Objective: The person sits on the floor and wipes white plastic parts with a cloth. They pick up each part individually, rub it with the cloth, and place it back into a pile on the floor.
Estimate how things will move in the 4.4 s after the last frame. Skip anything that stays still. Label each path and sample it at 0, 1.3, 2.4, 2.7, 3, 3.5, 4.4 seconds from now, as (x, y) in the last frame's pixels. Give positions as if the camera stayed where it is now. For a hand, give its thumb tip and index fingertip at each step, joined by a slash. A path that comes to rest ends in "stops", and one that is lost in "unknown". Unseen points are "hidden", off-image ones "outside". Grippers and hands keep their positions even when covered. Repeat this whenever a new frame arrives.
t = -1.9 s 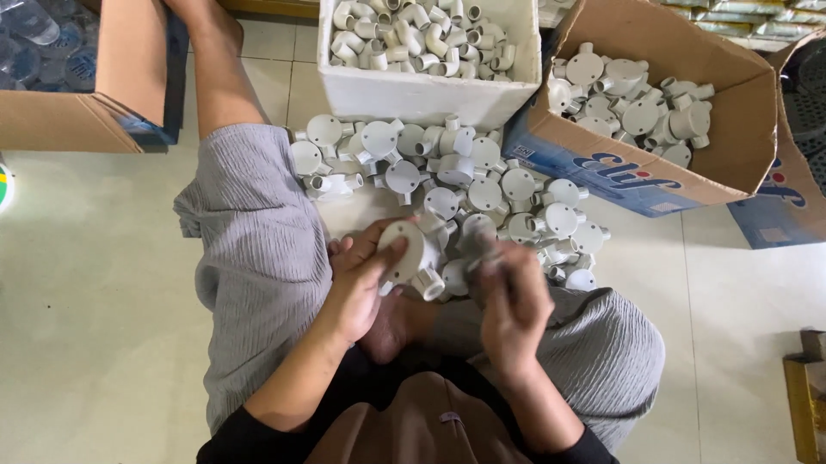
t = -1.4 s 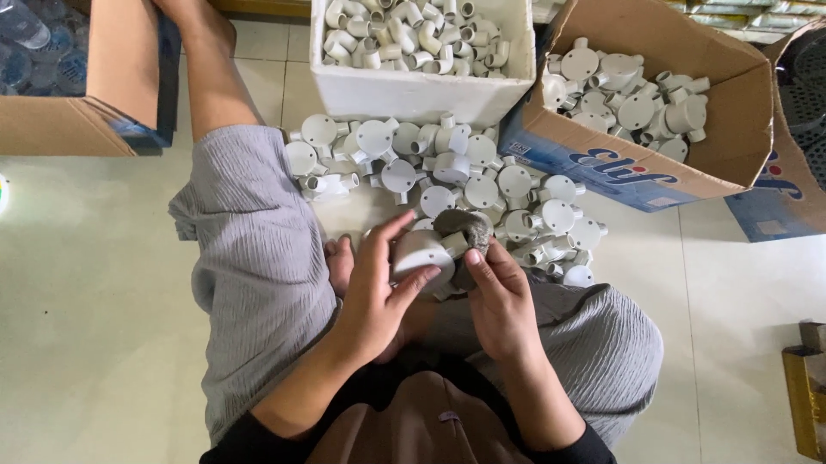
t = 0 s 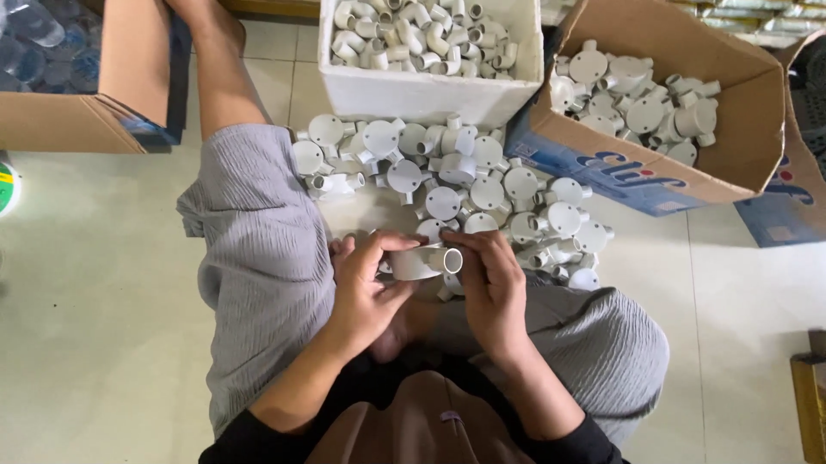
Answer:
gray wiping cloth: (454, 245) (500, 245) (412, 267) (416, 263) (414, 266) (412, 273) (421, 257)
white round plastic junction box: hidden (396, 249) (416, 258) (417, 263) (417, 262) (427, 260) (430, 243)
left hand: (423, 276)/(417, 246) (408, 265)/(391, 241) (395, 229)/(420, 226) (402, 230)/(422, 227) (402, 230)/(425, 227) (403, 232)/(427, 226) (412, 225)/(432, 225)
right hand: (468, 247)/(450, 233) (522, 230)/(492, 223) (430, 295)/(425, 267) (425, 289)/(427, 258) (420, 290)/(420, 252) (424, 292)/(416, 261) (412, 292)/(403, 257)

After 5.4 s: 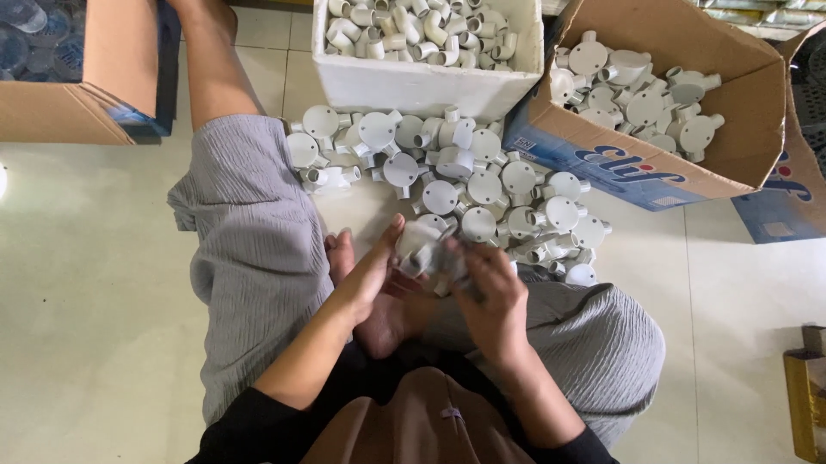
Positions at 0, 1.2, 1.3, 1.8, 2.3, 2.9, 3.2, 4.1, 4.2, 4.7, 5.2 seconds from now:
gray wiping cloth: (453, 267) (441, 255) (440, 258) (439, 272) (480, 324) (479, 251) (448, 256) (480, 288) (481, 293) (473, 246) (436, 241)
white round plastic junction box: (419, 246) (417, 259) (413, 260) (408, 266) (425, 266) (423, 255) (414, 256) (434, 275) (437, 278) (444, 272) (404, 250)
left hand: (405, 223)/(388, 220) (416, 229)/(427, 232) (433, 242)/(425, 238) (430, 252)/(410, 242) (424, 289)/(436, 258) (428, 251)/(422, 234) (432, 248)/(429, 240) (444, 297)/(442, 252) (436, 293)/(446, 258) (452, 289)/(443, 251) (409, 242)/(397, 230)
right hand: (440, 276)/(450, 262) (449, 259)/(441, 227) (444, 252)/(435, 228) (432, 274)/(422, 271) (468, 266)/(451, 309) (491, 250)/(494, 232) (451, 275)/(446, 244) (459, 273)/(457, 261) (466, 258)/(451, 251) (505, 257)/(479, 227) (435, 278)/(440, 254)

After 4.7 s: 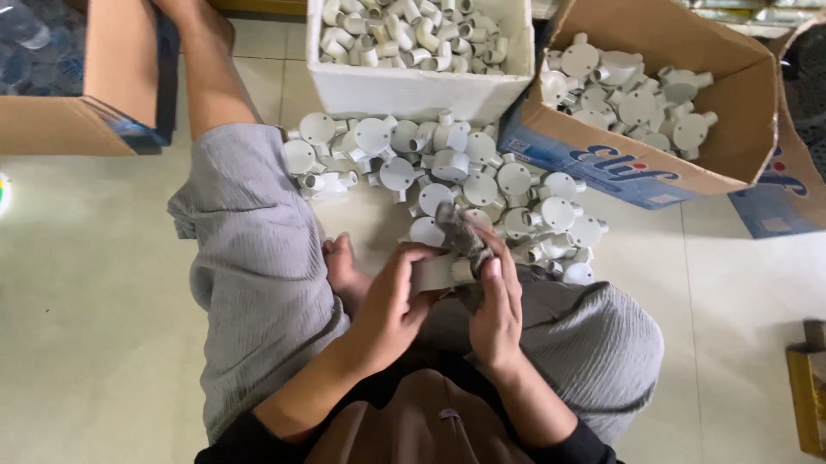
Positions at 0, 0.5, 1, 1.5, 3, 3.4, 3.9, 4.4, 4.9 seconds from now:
gray wiping cloth: (465, 245) (427, 241) (446, 289) (438, 341) (467, 283) (559, 166) (428, 250) (430, 234) (442, 235)
white round plastic junction box: (439, 272) (398, 250) (421, 255) (433, 269) (421, 248) (637, 86) (622, 120) stops
left hand: (444, 288)/(435, 250) (401, 242)/(390, 231) (424, 261)/(402, 242) (426, 266)/(432, 238) (410, 242)/(411, 242) (423, 263)/(421, 254) (417, 241)/(408, 244) (408, 220)/(406, 237) (414, 238)/(395, 203)
right hand: (496, 255)/(470, 225) (428, 277)/(432, 254) (454, 271)/(439, 260) (433, 308)/(418, 293) (435, 275)/(440, 282) (587, 136)/(545, 139) (435, 237)/(426, 224) (484, 212)/(489, 213) (478, 219)/(481, 228)

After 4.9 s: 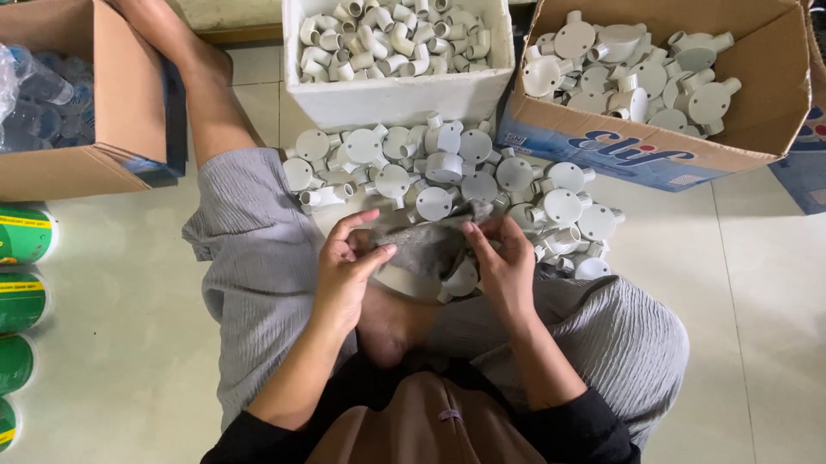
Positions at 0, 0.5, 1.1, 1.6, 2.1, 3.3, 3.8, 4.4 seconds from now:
gray wiping cloth: (429, 245) (423, 218) (397, 289) (376, 273) (407, 253) (449, 245) (470, 228) (401, 250)
white round plastic junction box: (392, 182) (392, 182) (392, 182) (392, 182) (392, 182) (392, 182) (396, 180) (400, 246)
left hand: (399, 251)/(378, 218) (361, 242)/(350, 214) (330, 255)/(333, 246) (303, 251)/(294, 249) (406, 257)/(403, 252) (408, 214)/(401, 202) (411, 195)/(393, 178) (401, 227)/(410, 220)
right hand: (465, 226)/(471, 234) (502, 237)/(513, 228) (445, 282)/(433, 278) (456, 277)/(459, 260) (407, 278)/(398, 268) (453, 234)/(453, 232) (476, 209)/(463, 206) (398, 261)/(399, 223)

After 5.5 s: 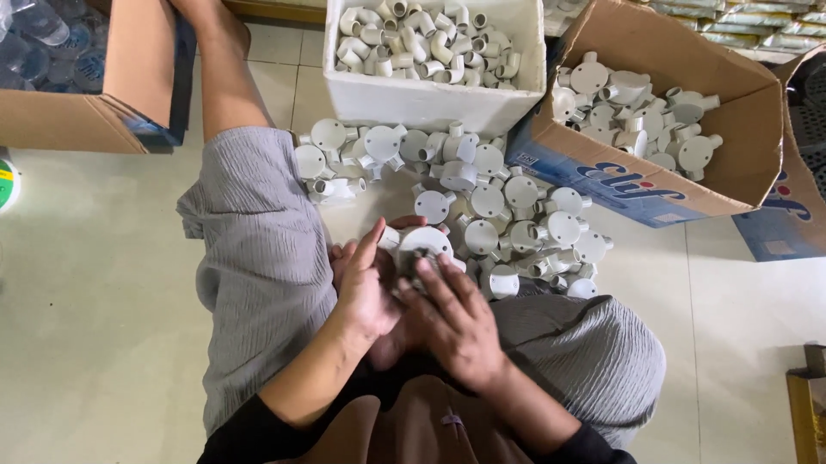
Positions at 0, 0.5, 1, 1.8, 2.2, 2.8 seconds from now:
gray wiping cloth: (417, 267) (475, 283) (412, 256) (431, 250) (421, 250) (462, 298)
white round plastic junction box: (423, 250) (432, 249) (441, 251) (418, 265) (415, 248) (424, 261)
left hand: (381, 212)/(416, 216) (391, 215)/(431, 211) (396, 224)/(436, 226) (410, 229)/(439, 221) (392, 223)/(429, 217) (387, 228)/(418, 229)
right hand: (422, 314)/(406, 285) (509, 275)/(508, 235) (410, 306)/(411, 259) (429, 263)/(426, 221) (413, 294)/(410, 252) (458, 257)/(446, 251)

